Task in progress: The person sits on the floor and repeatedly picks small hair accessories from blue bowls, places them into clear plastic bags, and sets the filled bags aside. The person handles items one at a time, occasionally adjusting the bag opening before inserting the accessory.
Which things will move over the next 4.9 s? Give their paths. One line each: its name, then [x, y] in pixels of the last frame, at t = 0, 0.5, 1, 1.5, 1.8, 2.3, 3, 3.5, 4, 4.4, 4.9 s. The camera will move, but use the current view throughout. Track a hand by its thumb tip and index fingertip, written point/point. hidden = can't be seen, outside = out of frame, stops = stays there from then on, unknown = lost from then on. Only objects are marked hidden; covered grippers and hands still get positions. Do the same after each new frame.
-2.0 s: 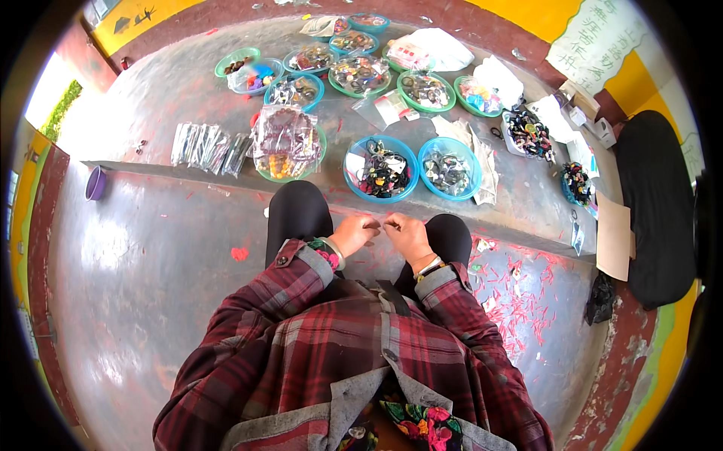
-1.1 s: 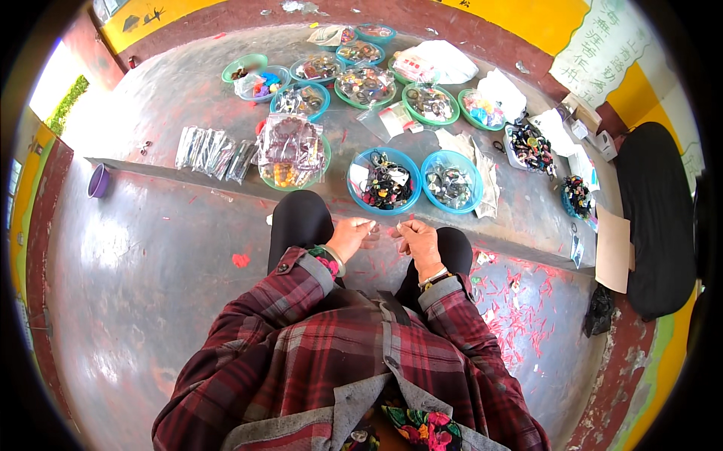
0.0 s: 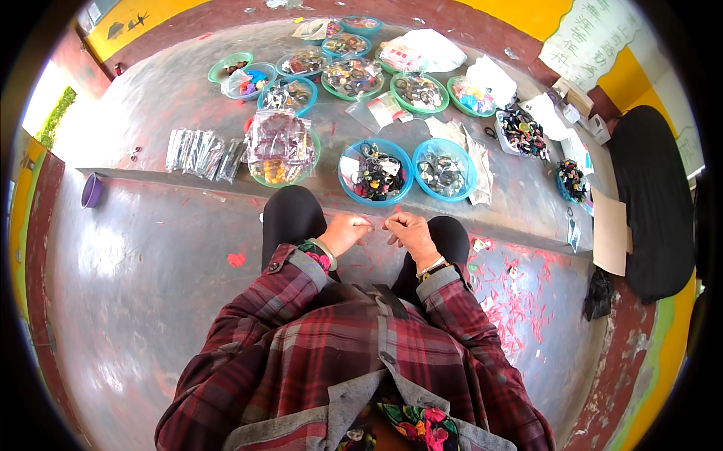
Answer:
small clear plastic bag: [377, 223] [376, 233] [373, 235] [376, 234] [377, 234] [379, 225] [373, 229] [374, 223] [336, 104] [344, 100] [349, 101]
red adhesive backing strip: hidden hidden hidden hidden hidden hidden hidden hidden [329, 104] [344, 97] [350, 95]
left hand: [371, 230]/[373, 225] [373, 235]/[379, 236] [372, 244]/[377, 241] [372, 245]/[383, 236] [371, 246]/[382, 236] [371, 231]/[379, 227] [373, 225]/[377, 228] [372, 219]/[373, 219] [329, 109]/[339, 109] [344, 104]/[350, 106] [350, 99]/[355, 104]
right hand: [388, 223]/[385, 226] [379, 235]/[378, 237] [380, 234]/[377, 236] [382, 232]/[379, 237] [383, 230]/[379, 236] [387, 229]/[384, 226] [378, 245]/[376, 242] [383, 240]/[379, 236] [414, 163]/[411, 162] [383, 166]/[387, 158] [384, 155]/[385, 156]

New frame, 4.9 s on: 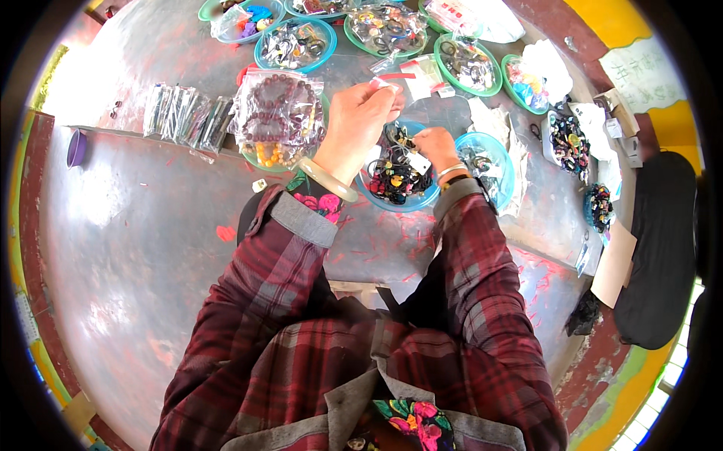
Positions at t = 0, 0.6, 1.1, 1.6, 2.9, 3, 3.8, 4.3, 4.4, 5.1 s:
small clear plastic bag: [390, 86] [393, 82] [439, 146] [461, 140] [453, 165] [451, 165] [442, 177] [444, 188] [445, 186] [444, 163]
thin black hair tie with small bead: [407, 140] [452, 150] [478, 165] [508, 171] [488, 186] [486, 185] [487, 196] [489, 185] [489, 183] [485, 169]
red adhesive backing strip: [394, 77] [397, 77] [443, 137] [459, 126] hidden hidden [439, 159] [430, 147] [430, 144] [432, 140]
left hand: [393, 87]/[399, 91] [395, 90]/[399, 96] [450, 148]/[458, 156] [456, 133]/[469, 146] [454, 153]/[464, 158] [453, 151]/[463, 157] [443, 170]/[452, 178] [437, 162]/[448, 171] [437, 161]/[446, 169] [440, 152]/[449, 160]
right hand: [415, 140]/[415, 141] [489, 140]/[477, 140] [503, 146]/[489, 147] [514, 170]/[506, 160] [478, 157]/[478, 156] [471, 157]/[472, 157] [468, 199]/[455, 154] [473, 175]/[462, 169] [467, 180]/[458, 175] [476, 173]/[483, 126]

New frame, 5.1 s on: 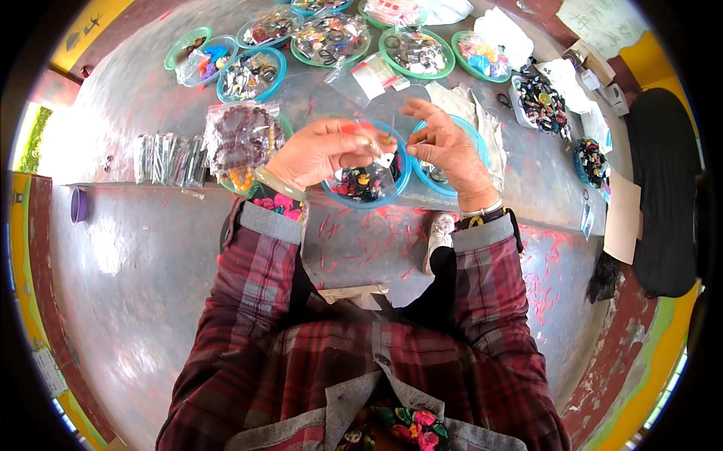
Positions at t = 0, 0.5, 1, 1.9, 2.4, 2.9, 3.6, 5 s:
small clear plastic bag: [371, 147] [376, 157] [377, 142] [304, 92] [306, 91] [311, 90] [333, 105] [382, 155]
thin black hair tie with small bead: [393, 138] [404, 149] [539, 137] [514, 133] stops
black hair tie with orange disc: hidden hidden hidden hidden [369, 176] [382, 161] [436, 121] [390, 146]
red adhesive backing strip: [352, 129] [365, 135] [373, 128] [304, 84] [309, 83] [314, 84] [341, 97] hidden
left hand: [362, 137]/[376, 142] [371, 144]/[386, 147] [379, 135]/[389, 143] [300, 96]/[312, 95] [305, 99]/[317, 101] [311, 99]/[322, 102] [339, 110]/[347, 115] [384, 145]/[387, 146]
right hand: [411, 148]/[410, 102] [420, 152]/[418, 155] [549, 131]/[546, 129] [389, 151]/[386, 151] [369, 179]/[372, 176] [382, 161]/[387, 162] [449, 122]/[445, 112] [401, 141]/[398, 137]

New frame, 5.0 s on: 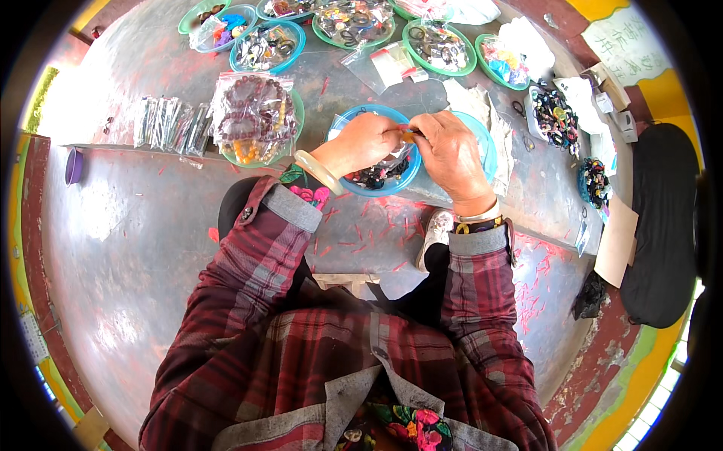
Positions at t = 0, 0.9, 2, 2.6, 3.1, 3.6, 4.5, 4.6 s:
small clear plastic bag: [398, 144] [396, 145] [401, 129] [397, 121] [396, 125] [398, 134] [394, 145] [394, 145]
black hair tie with orange disc: [410, 136] [412, 137] [439, 124] [407, 129] [409, 125] [422, 132] [414, 131] [414, 131]
right hand: [421, 133]/[419, 128] [423, 133]/[421, 124] [456, 116]/[449, 106] [414, 136]/[415, 133] [418, 130]/[420, 127] [452, 116]/[439, 122] [416, 134]/[414, 114] [417, 133]/[415, 113]

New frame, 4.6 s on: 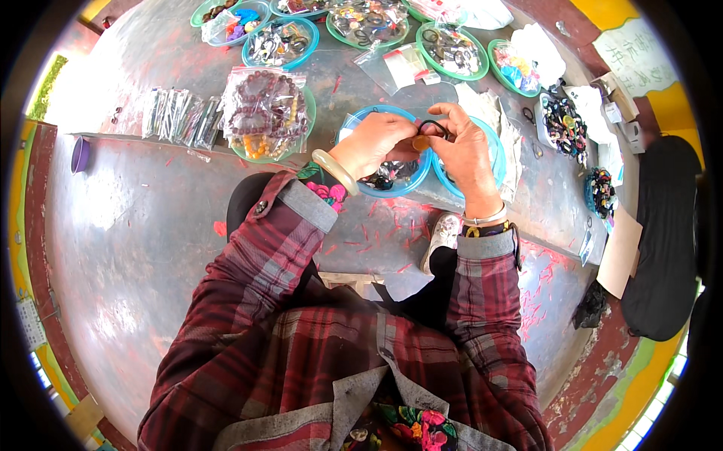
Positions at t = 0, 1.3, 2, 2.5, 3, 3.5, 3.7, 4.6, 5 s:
small clear plastic bag: [407, 147] [414, 134] [413, 123] [421, 116] [424, 121] [421, 122] [422, 122] [421, 133] [419, 137]
black hair tie with orange disc: [427, 134] [415, 142] [410, 142] [420, 134] [425, 141] [422, 141] [421, 144] hidden hidden
red adhesive backing strip: hidden [421, 112] [418, 103] [423, 94] [425, 96] [421, 97] [423, 99] hidden hidden
left hand: [413, 125]/[421, 132] [413, 112]/[426, 119] [406, 103]/[422, 107] [403, 97]/[421, 97] [411, 109]/[419, 107] [405, 106]/[416, 106] [405, 106]/[417, 105] [418, 127]/[425, 121] [416, 134]/[423, 127]
right hand: [430, 136]/[428, 116] [439, 136]/[429, 122] [445, 132]/[439, 109] [435, 117]/[433, 111] [443, 115]/[435, 115] [442, 115]/[433, 118] [442, 116]/[433, 121] [432, 126]/[431, 118] [430, 128]/[430, 127]

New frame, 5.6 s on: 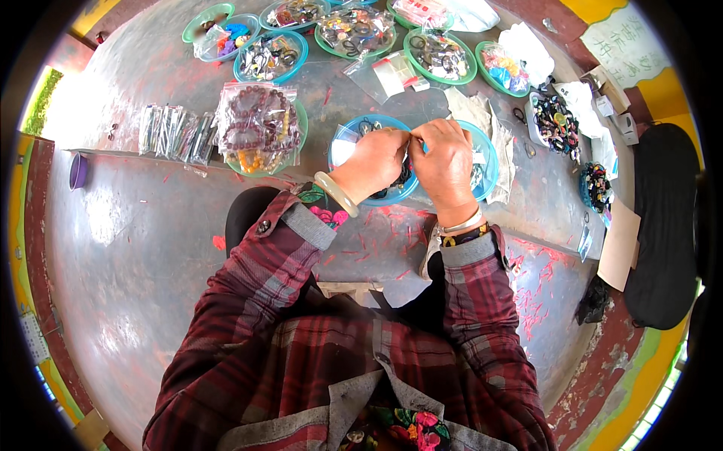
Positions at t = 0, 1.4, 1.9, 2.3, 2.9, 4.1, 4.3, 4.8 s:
small clear plastic bag: [409, 147] [410, 142] [410, 145] [413, 145] [413, 128] [394, 144] stops
red adhesive backing strip: hidden [413, 131] [414, 134] [415, 137] [486, 153] [509, 316] hidden hidden
left hand: [402, 144]/[411, 139] [406, 134]/[413, 131] [407, 145]/[413, 140] [408, 143]/[414, 139] [396, 122]/[407, 126] [393, 124]/[402, 129] stops
right hand: [418, 138]/[419, 137] [421, 136]/[423, 133] [419, 140]/[420, 138] [426, 138]/[426, 136] [503, 158]/[500, 154] [509, 320]/[508, 314] [512, 315]/[510, 305] [521, 295]/[518, 284]

